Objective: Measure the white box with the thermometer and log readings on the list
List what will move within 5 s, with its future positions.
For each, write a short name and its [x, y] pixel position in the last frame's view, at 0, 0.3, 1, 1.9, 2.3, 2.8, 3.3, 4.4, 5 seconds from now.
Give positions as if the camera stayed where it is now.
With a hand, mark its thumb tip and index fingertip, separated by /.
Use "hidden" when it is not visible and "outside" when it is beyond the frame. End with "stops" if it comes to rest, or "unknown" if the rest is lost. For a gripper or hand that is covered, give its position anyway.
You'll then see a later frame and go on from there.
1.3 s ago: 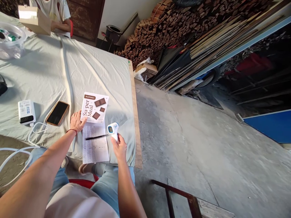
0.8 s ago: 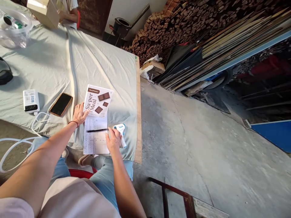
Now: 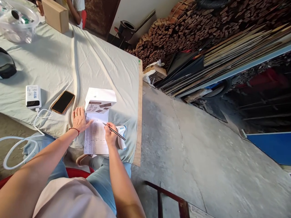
black pen: [115, 132] [110, 124] [107, 123] stops
right hand: [107, 126]/[106, 125] [101, 121]/[101, 123] stops

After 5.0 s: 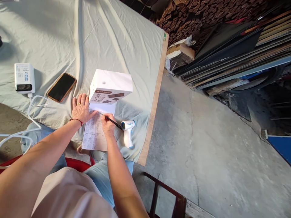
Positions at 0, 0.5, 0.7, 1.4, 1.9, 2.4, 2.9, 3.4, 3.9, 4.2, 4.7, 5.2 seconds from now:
white Super Meal box: [110, 87] [110, 87] [110, 87] [110, 87] [110, 87] [110, 87] [109, 88] [107, 88] [106, 91] [104, 90] stops
white and blue infrared thermometer: [128, 131] [128, 131] [128, 131] [128, 131] [128, 131] [128, 131] [128, 131] [128, 131] [128, 131] [128, 131] [121, 125] [107, 114]
black pen: [112, 122] [112, 122] [114, 122] [113, 122] [114, 123] [115, 123] [126, 113] [121, 105] [113, 126] [99, 132] stops
left hand: [96, 110]/[88, 96] [96, 110]/[88, 96] [96, 110]/[87, 97] [96, 110]/[87, 97] [96, 110]/[88, 97] [96, 109]/[88, 96] [96, 110]/[87, 95] [93, 108]/[84, 92] [90, 104]/[85, 94] stops
right hand: [103, 116]/[103, 117] [103, 116]/[103, 117] [105, 115]/[104, 117] [104, 115]/[104, 117] [105, 115]/[105, 117] [107, 115]/[106, 117] [117, 102]/[126, 96] [113, 95]/[116, 91] [111, 115]/[117, 110] [106, 129]/[110, 121] [117, 127]/[112, 125] [101, 114]/[100, 115]

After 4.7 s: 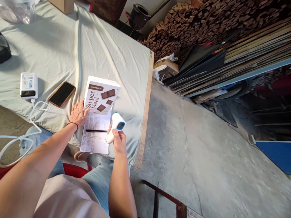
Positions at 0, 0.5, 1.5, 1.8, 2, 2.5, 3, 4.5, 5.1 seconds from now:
white and blue infrared thermometer: [115, 126] [104, 116] [114, 130] [124, 129] [126, 130] stops
black pen: [97, 131] [97, 131] [97, 131] [97, 131] [97, 131] [106, 122] [110, 123] stops
left hand: [88, 108]/[84, 100] [88, 108]/[84, 101] [89, 109]/[84, 100] [89, 110]/[84, 101] [89, 111]/[86, 101] [94, 117]/[88, 101] stops
right hand: [113, 129]/[109, 129] [98, 118]/[97, 119] [111, 133]/[109, 132] [120, 133]/[126, 131] [118, 133]/[123, 129] [109, 131]/[108, 131] [102, 120]/[101, 122] stops

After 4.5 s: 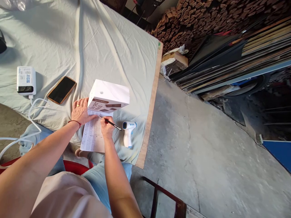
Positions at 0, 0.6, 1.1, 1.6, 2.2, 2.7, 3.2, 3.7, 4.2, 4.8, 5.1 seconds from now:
white and blue infrared thermometer: [129, 131] [129, 131] [129, 131] [129, 131] [129, 131] [129, 131] [129, 131] [129, 131] [128, 128] [117, 104] [115, 103]
black pen: [111, 124] [112, 124] [112, 124] [114, 124] [113, 127] [101, 131] stops
left hand: [97, 114]/[89, 98] [97, 115]/[89, 97] [97, 115]/[89, 97] [97, 115]/[89, 97] [91, 112]/[86, 95] [89, 111]/[87, 94] [93, 111]/[85, 95] [90, 107]/[87, 98] stops
right hand: [103, 118]/[102, 120] [104, 119]/[103, 120] [104, 119]/[103, 120] [105, 120]/[104, 120] [108, 119]/[106, 119] [109, 125]/[110, 120] [114, 100]/[113, 94] [113, 96]/[111, 96] [122, 130]/[133, 126] [112, 105]/[111, 104] [109, 102]/[109, 104]

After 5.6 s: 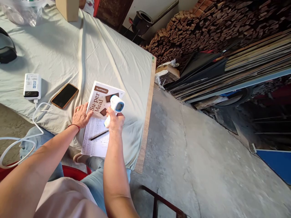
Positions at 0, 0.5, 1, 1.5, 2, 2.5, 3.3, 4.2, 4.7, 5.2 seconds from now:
white Super Meal box: [105, 99] [105, 98] [105, 101] [106, 104] [107, 107] [109, 106] [108, 104] stops
white and blue infrared thermometer: [115, 108] [109, 116] [120, 126] [127, 136] stops
black pen: [100, 135] [100, 135] [100, 135] [100, 135] [98, 139] [117, 149] [114, 128] stops
left hand: [92, 111]/[88, 103] [92, 111]/[88, 103] [92, 111]/[88, 103] [92, 115]/[87, 106] [94, 120]/[88, 108] [92, 119]/[88, 108] [97, 118]/[89, 103] stops
right hand: [108, 107]/[108, 110] [105, 115]/[102, 117] [115, 129]/[117, 129] [114, 136]/[115, 132] [105, 141]/[105, 139] [108, 138]/[108, 136] [104, 123]/[103, 124] stops

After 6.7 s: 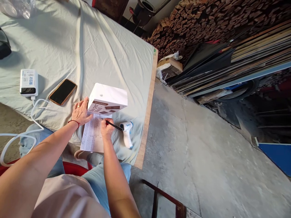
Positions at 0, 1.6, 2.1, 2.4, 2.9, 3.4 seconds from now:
white Super Meal box: [107, 99] [100, 89] [101, 91] [101, 91] [101, 91] [102, 94]
white and blue infrared thermometer: [127, 132] [108, 112] [105, 112] [106, 111] [115, 119] [125, 126]
left hand: [91, 114]/[87, 97] [86, 101]/[85, 95] [86, 102]/[85, 96] [88, 104]/[85, 96] [90, 105]/[85, 96] [93, 109]/[86, 97]
right hand: [105, 120]/[103, 121] [102, 117]/[102, 120] [98, 113]/[97, 115] [98, 113]/[98, 116] [109, 122]/[109, 123] [113, 130]/[114, 127]

